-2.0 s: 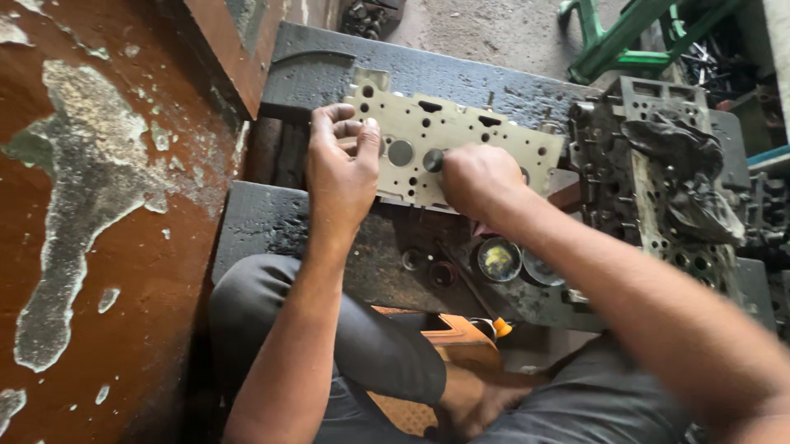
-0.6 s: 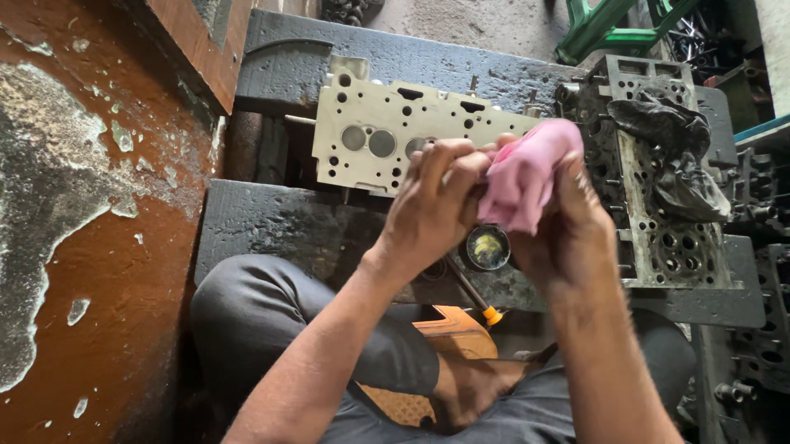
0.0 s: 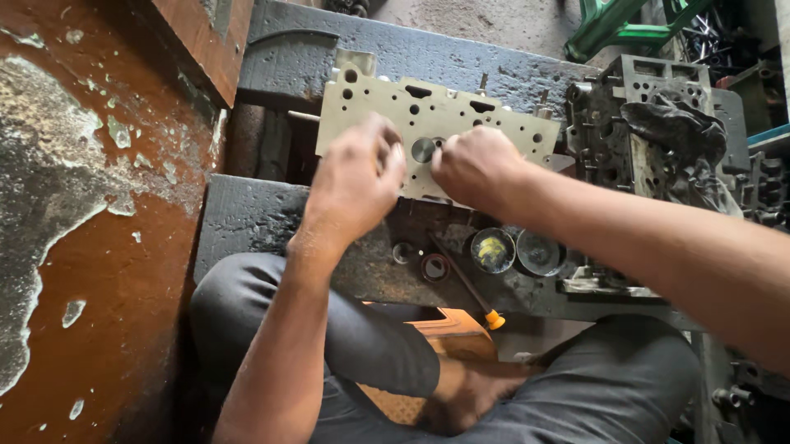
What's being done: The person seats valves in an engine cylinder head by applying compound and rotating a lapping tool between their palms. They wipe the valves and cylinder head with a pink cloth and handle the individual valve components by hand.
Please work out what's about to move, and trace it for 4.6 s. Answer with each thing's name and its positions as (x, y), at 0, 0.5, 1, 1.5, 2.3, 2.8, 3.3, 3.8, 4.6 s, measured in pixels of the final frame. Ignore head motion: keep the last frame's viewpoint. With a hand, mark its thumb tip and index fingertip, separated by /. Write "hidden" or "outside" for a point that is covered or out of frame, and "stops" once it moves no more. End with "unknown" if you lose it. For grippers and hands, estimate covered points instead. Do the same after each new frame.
pink cloth: (546, 221) (554, 269) (519, 259) (557, 275) (465, 270) (362, 230) stops
metal engine valve: (402, 253) (421, 245) (539, 238) (564, 260) (526, 229) (517, 194) (502, 187) (491, 181) (491, 183)
left hand: (401, 153)/(395, 144) (412, 261)/(421, 237) (515, 214)/(524, 212) (543, 232)/(549, 234) (509, 211)/(524, 193) (489, 177)/(485, 169) (488, 175)/(476, 168) (478, 168)/(468, 163) (481, 173)/(472, 156)
right hand: (453, 172)/(462, 171) (540, 236)/(517, 221) (534, 266)/(523, 224) (548, 295)/(533, 238) (478, 279)/(460, 245) (555, 292)/(556, 269) (541, 279)/(542, 268) (539, 279)/(543, 266) (541, 284)/(546, 276)

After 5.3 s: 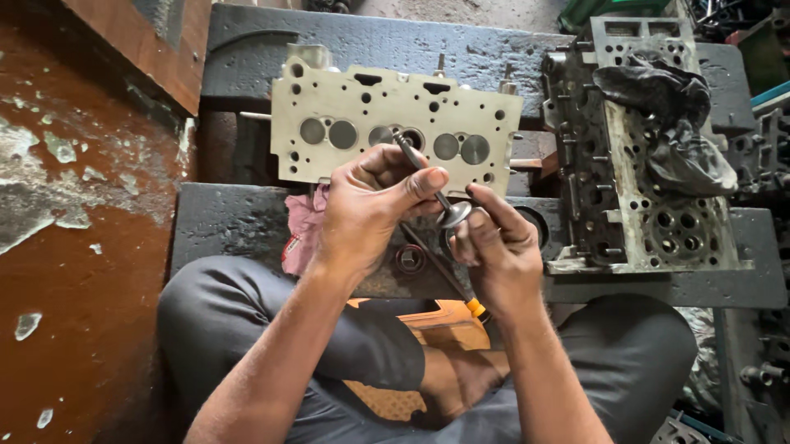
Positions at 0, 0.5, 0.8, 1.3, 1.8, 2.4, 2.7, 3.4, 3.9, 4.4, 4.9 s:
metal engine valve: (432, 186) (438, 195) (437, 197) (441, 201) (439, 200) (439, 204) (445, 202) stops
left hand: (431, 173)/(424, 164) (435, 184)/(437, 169) (434, 196)/(442, 172) (445, 196)/(436, 183) (443, 199)/(438, 178) (435, 204)/(441, 182) (449, 198)/(441, 179) (442, 207)/(449, 185) (457, 202)/(438, 188) (442, 206)/(446, 181) (457, 207)/(440, 189)
right hand: (477, 220)/(473, 189) (461, 232)/(468, 205) (462, 230)/(469, 205) (466, 235)/(472, 213) (464, 234)/(472, 213) (464, 234)/(465, 201) (470, 237)/(471, 207) (469, 236)/(465, 210) (464, 241)/(477, 219) (467, 232)/(463, 202) (470, 237)/(468, 208)

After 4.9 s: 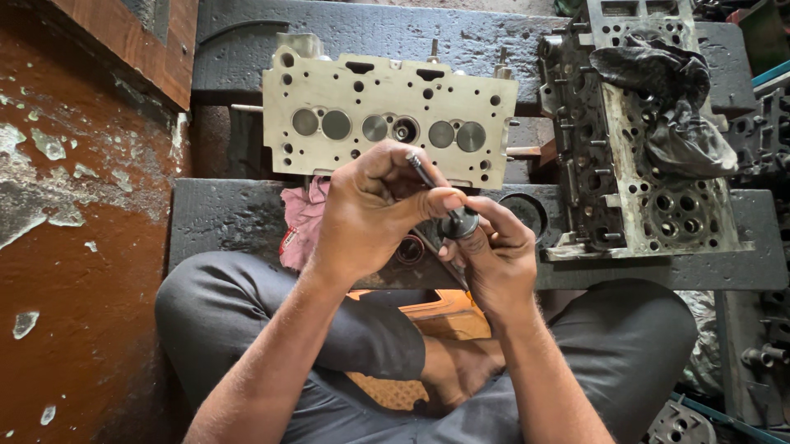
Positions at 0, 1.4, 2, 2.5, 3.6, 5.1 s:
pink cloth: (301, 223) (301, 223) (301, 223) (301, 223) (301, 223) (303, 198)
metal engine valve: (441, 197) (414, 175) (429, 187) (439, 170) (424, 133) (402, 138)
left hand: (450, 199)/(433, 181) (424, 169)/(403, 158) (427, 175)/(412, 163) (433, 186)/(431, 171) (229, 96)/(238, 94) (362, 248)/(343, 213)
right hand: (465, 230)/(463, 200) (659, 153)/(676, 155) (465, 214)/(462, 183) (480, 193)/(494, 134) (419, 140)/(428, 122) (392, 152)/(421, 100)

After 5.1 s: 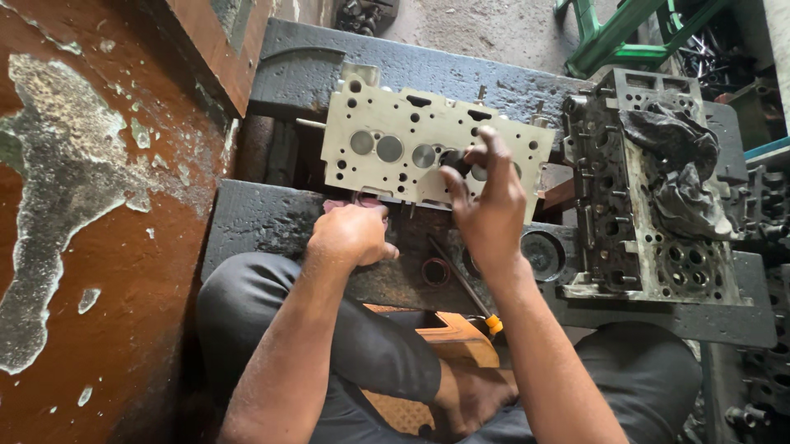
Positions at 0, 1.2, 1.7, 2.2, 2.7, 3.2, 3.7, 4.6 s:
pink cloth: (351, 205) (424, 194) (393, 236) (412, 188) (448, 165) (391, 232) (381, 234) (384, 235)
lapping stick with orange suction cup: (465, 284) hidden hidden (458, 272) (547, 279) (479, 159) (471, 154) (459, 152)
left hand: (395, 259)/(378, 224) (464, 171)/(451, 141) (345, 103)/(379, 151) (453, 162)/(460, 154) (443, 150)/(445, 147) (376, 200)/(377, 197) (378, 217)/(356, 211) (523, 112)/(501, 47)
right hand: (444, 172)/(485, 130) (411, 230)/(434, 168) (414, 277)/(391, 250) (477, 312)/(486, 300) (515, 264)/(527, 260) (459, 161)/(456, 152) (451, 164)/(448, 154) (520, 76)/(502, 28)

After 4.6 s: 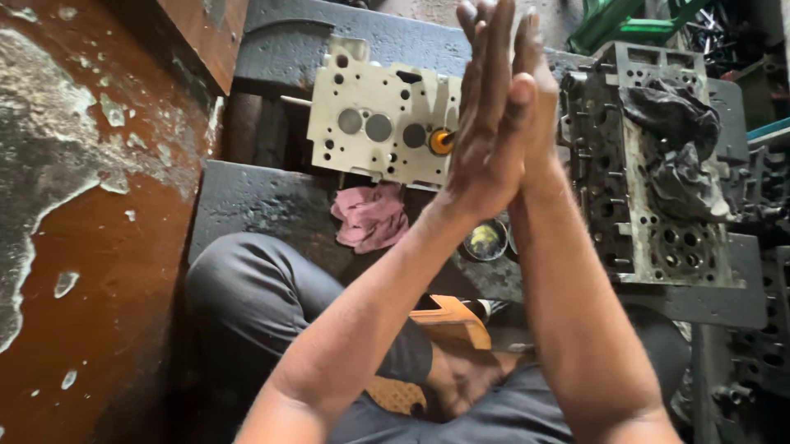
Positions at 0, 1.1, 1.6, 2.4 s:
metal engine valve: hidden hidden (453, 145) (458, 161)
lapping stick with orange suction cup: (452, 139) (470, 134) (610, 132) (641, 186)
left hand: (516, 97)/(494, 30) (473, 159)/(467, 113) (352, 54)/(364, 49) (440, 124)/(449, 115)
right hand: (514, 60)/(495, 10) (592, 38)/(610, 8) (551, 146)/(553, 144) (531, 188)/(524, 183)

